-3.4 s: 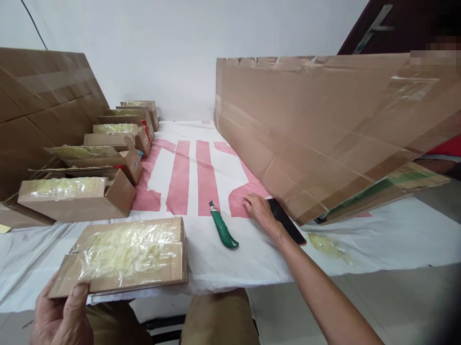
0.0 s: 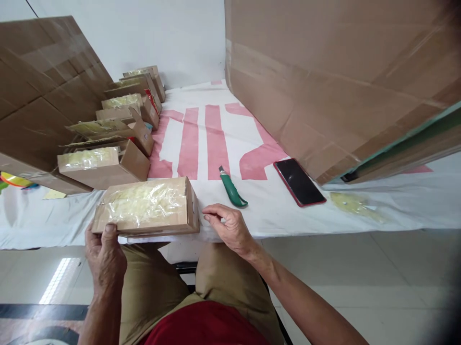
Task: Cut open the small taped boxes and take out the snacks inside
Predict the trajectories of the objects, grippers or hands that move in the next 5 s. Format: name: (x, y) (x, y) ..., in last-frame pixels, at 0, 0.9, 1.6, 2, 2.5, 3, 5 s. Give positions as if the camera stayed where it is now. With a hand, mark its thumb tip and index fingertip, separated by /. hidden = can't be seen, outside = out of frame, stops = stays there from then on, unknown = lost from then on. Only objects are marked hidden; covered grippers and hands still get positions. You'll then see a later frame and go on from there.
green utility knife: (232, 190) (244, 191) (268, 203) stops
small metal blade: (208, 217) hidden (199, 210) (199, 209) (207, 206) (240, 188) (246, 167)
right hand: (208, 214)/(202, 215) (249, 200)/(247, 190) (198, 211)/(190, 211) (201, 209)/(194, 212) (209, 207)/(208, 209) (244, 187)/(241, 189) (190, 225)/(190, 198)

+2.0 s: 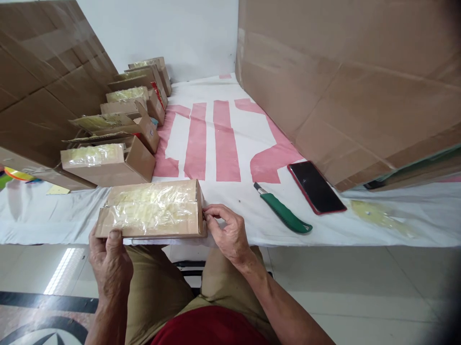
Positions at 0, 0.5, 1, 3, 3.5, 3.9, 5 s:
small taped cardboard box: (151, 210) (153, 211) (151, 213) (157, 208) (184, 196) (187, 189) (176, 191)
small metal blade: (208, 216) (217, 212) (253, 193) (262, 170) stops
left hand: (115, 227)/(108, 216) (118, 227)/(109, 218) (121, 226)/(109, 217) (113, 229)/(122, 219) (131, 216)/(141, 208) (132, 208)/(144, 202) (145, 196)/(143, 170)
right hand: (210, 216)/(203, 218) (220, 213)/(218, 216) (258, 193)/(254, 194) (200, 234)/(199, 203) (218, 222)/(223, 211) (221, 212)/(226, 200) unknown

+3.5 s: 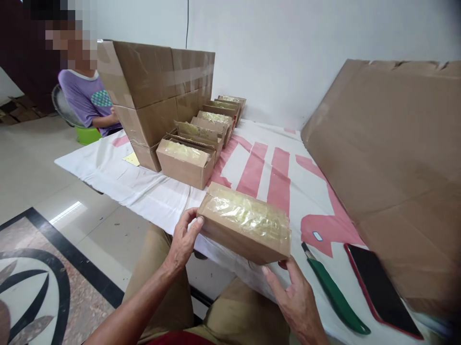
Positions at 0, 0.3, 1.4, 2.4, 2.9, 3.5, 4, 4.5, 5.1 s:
green utility knife: (333, 291) (333, 291) hidden (239, 199) (253, 206) (299, 221) (372, 234) (297, 260) hidden
left hand: (201, 218)/(203, 213) (204, 212)/(205, 209) (213, 206)/(215, 183) (211, 208)/(215, 183) (212, 206)/(214, 184) (212, 207)/(215, 185) (212, 205)/(213, 185) (213, 211)/(206, 198) (212, 212)/(205, 206)
right hand: (267, 266)/(271, 257) (270, 257)/(275, 247) unknown

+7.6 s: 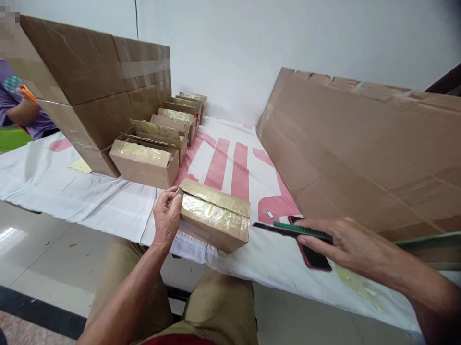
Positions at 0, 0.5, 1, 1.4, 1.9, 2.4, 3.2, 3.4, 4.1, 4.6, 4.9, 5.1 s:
green utility knife: (297, 230) (259, 245) (269, 254) stops
yellow snack box: hidden hidden (211, 209) (211, 209) (211, 209) (211, 209) (203, 209) (204, 203) (256, 300) (202, 208) (223, 138) (140, 145)
left hand: (181, 194)/(180, 200) (183, 202)/(183, 196) (177, 204)/(169, 213) (170, 209)/(165, 218) (168, 223)/(167, 231) (165, 233)/(172, 234) (168, 234)/(179, 230) (166, 234)/(177, 229) (175, 280)/(165, 200) (142, 201)/(149, 166) (137, 132)/(150, 97) (66, 156)/(87, 123)
right hand: (309, 230)/(322, 221) (263, 242)/(259, 234) (246, 204)/(235, 196) (237, 212)/(235, 195) (238, 190)/(234, 189) (235, 181)/(238, 170) (213, 218)/(213, 210) (214, 210)/(212, 198) (275, 274)/(266, 215) (259, 211)/(247, 172) (282, 163)/(291, 124) (204, 165)/(215, 113)

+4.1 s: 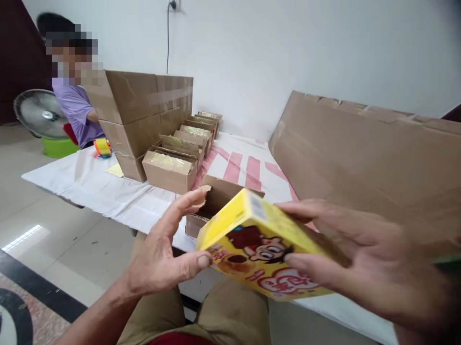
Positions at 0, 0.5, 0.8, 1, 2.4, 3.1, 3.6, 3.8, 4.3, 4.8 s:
yellow snack box: (270, 247) (231, 198) (250, 153) (201, 155) (164, 183) stops
left hand: (207, 252)/(199, 195) (187, 193)/(188, 171) (200, 148)/(199, 126) (153, 160)/(158, 141) (154, 187)/(149, 182) unknown
right hand: (284, 249)/(277, 207) (271, 205)/(262, 179) (287, 170)/(293, 146) (237, 168)/(243, 138) (172, 204)/(179, 192) (163, 230)/(165, 214) (162, 231)/(165, 214) (161, 230)/(165, 213) (223, 301)/(212, 300) (237, 242)/(245, 225)

